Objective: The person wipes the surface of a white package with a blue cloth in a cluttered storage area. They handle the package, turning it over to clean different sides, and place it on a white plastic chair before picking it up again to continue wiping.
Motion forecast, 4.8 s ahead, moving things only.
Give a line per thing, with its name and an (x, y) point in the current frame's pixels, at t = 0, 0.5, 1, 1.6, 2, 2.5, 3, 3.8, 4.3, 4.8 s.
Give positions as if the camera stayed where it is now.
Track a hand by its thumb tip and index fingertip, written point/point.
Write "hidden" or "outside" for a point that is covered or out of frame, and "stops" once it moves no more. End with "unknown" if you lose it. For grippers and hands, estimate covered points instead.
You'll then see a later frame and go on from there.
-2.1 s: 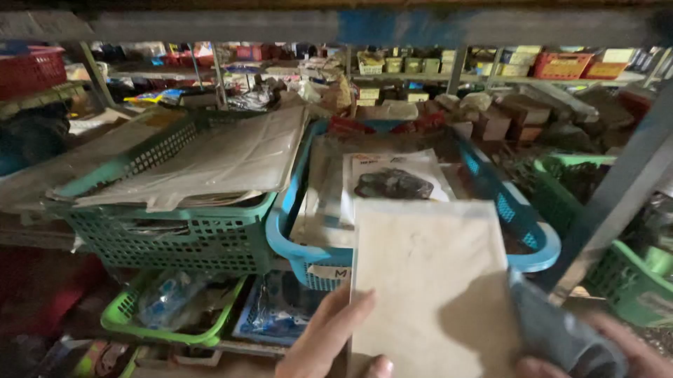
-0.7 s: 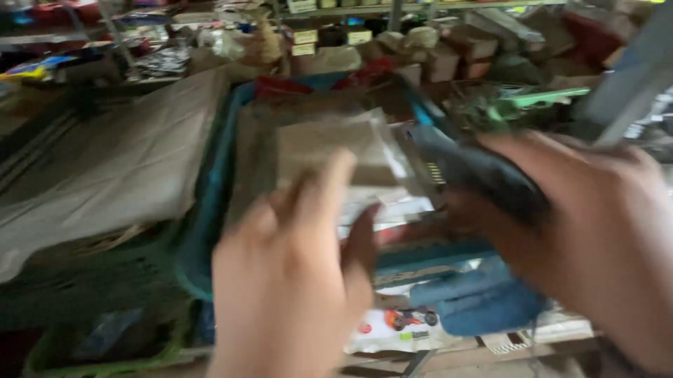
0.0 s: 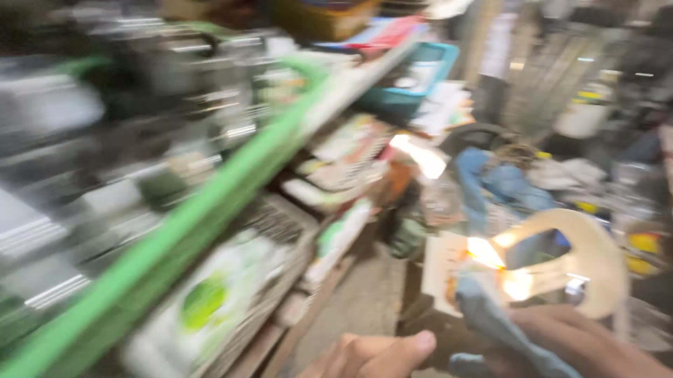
blue cloth: (503, 331) (531, 277) (515, 256) (485, 288) (487, 293) (493, 300) (510, 283) (537, 277) (540, 247) (538, 273)
white package with green gasket and red label: hidden hidden hidden hidden hidden hidden (492, 270) (521, 261) (513, 229) (487, 248)
clear packet of thin green gaskets: hidden (470, 278) (470, 278) (467, 284) (468, 290) (466, 292) (458, 264) (466, 275) stops
left hand: (419, 364)/(426, 340) (486, 263)/(480, 248) (457, 240)/(456, 230) (452, 271)/(446, 259) (457, 273)/(454, 268) (466, 278)/(457, 270) (469, 260)/(461, 250) (474, 244)/(465, 238) (493, 223)/(493, 214) (462, 246)/(466, 238)
right hand: outside/(506, 322) (532, 262)/(540, 247) (517, 240)/(522, 233) (479, 284)/(488, 285) (479, 290)/(491, 284) (487, 286)/(497, 286) (514, 266)/(524, 268) (548, 262)/(555, 268) (542, 224)/(548, 228) (531, 248)/(530, 242)

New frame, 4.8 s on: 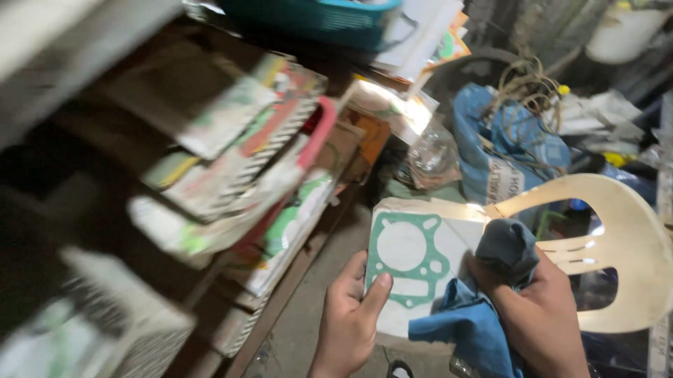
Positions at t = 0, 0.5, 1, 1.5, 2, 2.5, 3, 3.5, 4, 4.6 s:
blue cloth: (482, 299) outside outside outside outside outside outside outside outside outside
white package with green gasket and red label: (423, 273) outside outside outside outside outside outside outside outside outside
left hand: (388, 280)/(397, 263) outside outside outside outside outside outside outside outside outside
right hand: (475, 270)/(479, 256) outside outside outside outside outside outside outside outside outside

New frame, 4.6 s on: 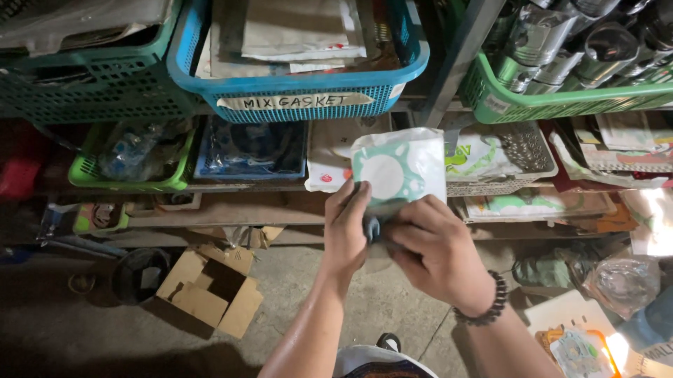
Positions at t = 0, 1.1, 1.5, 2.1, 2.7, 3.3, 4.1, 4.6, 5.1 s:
blue cloth: (376, 229) (376, 232) (396, 207) (424, 206) (428, 263) (413, 214) (369, 184) (361, 193) (357, 192)
white package with green gasket and red label: (400, 189) (401, 200) (403, 195) (398, 229) (393, 216) (376, 242) (368, 239) (357, 232) (359, 235)
left hand: (365, 191)/(375, 199) (373, 203)/(375, 188) (367, 192)/(382, 197) (372, 215)/(386, 209) (368, 220)/(329, 176) (337, 224)/(382, 217) (331, 221)/(361, 191) (323, 221)/(359, 189) (326, 222)/(358, 185)
right hand: (383, 249)/(384, 244) (384, 252)/(378, 246) (399, 234)/(395, 223) (422, 226)/(430, 222) (428, 241)/(427, 220) (402, 211)/(430, 166) (355, 232)/(374, 174) (349, 245)/(368, 207) (370, 243)/(361, 205)

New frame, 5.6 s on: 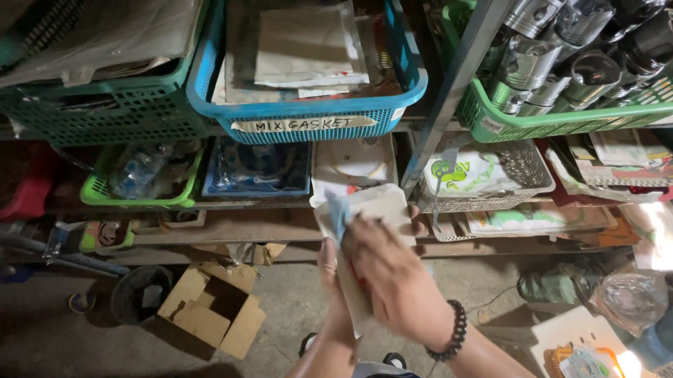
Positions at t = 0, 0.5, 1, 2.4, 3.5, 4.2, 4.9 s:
blue cloth: (341, 218) (340, 232) (363, 204) (381, 217) (390, 227) (366, 240) (362, 220)
white package with green gasket and red label: (370, 255) (367, 256) (376, 259) (369, 252) (379, 235) (387, 243) (386, 232)
left hand: (331, 245)/(371, 225) (328, 243)/(357, 231) (331, 231)/(382, 196) (334, 232)/(388, 197) (353, 244)/(369, 233) (349, 238)/(376, 235) (346, 241)/(375, 238)
right hand: (363, 269)/(350, 248) (366, 275)/(351, 246) (375, 264)/(366, 225) (377, 280)/(376, 234) (402, 278)/(395, 237) (384, 285)/(374, 267) (368, 262)/(362, 227)

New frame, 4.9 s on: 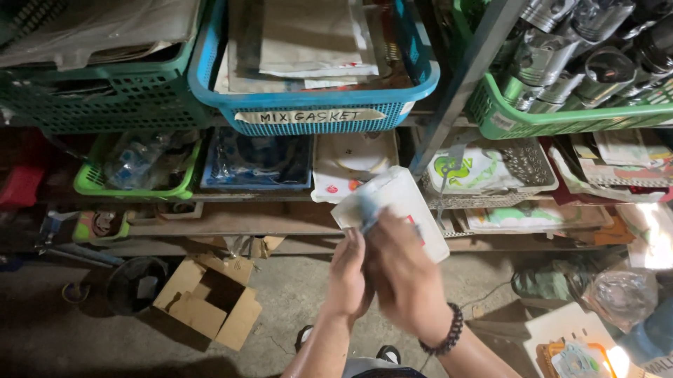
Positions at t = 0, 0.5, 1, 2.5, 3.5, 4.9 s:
blue cloth: (369, 213) (394, 198) (363, 220) (443, 207) (449, 210) (458, 295)
white package with green gasket and red label: (391, 226) (383, 226) (398, 216) (412, 238) (421, 254) (424, 228)
left hand: (351, 234)/(379, 231) (346, 232)/(372, 217) (359, 226)/(387, 209) (376, 223)/(398, 219) (394, 250)/(398, 266) (401, 233)/(390, 217)
right hand: (374, 256)/(370, 220) (385, 255)/(385, 218) (384, 264)/(374, 228) (438, 257)/(430, 224) (437, 257)/(435, 229) (464, 251)/(478, 219)

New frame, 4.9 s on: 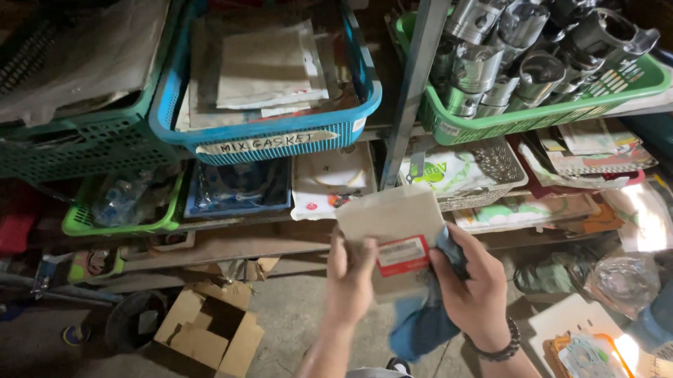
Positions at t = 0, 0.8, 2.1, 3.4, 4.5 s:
blue cloth: (429, 305) (399, 260) (370, 257) (354, 288) (364, 282)
white package with green gasket and red label: (393, 242) (374, 272) (382, 282) (373, 264) (372, 262)
left hand: (372, 248)/(362, 233) (338, 268)/(374, 249) (339, 258)/(373, 241) (322, 246)/(365, 235) (319, 240)/(380, 222)
right hand: (432, 260)/(441, 228) (406, 234)/(410, 210) (382, 252)/(379, 230) (371, 302)/(376, 296) (384, 284)/(378, 276)

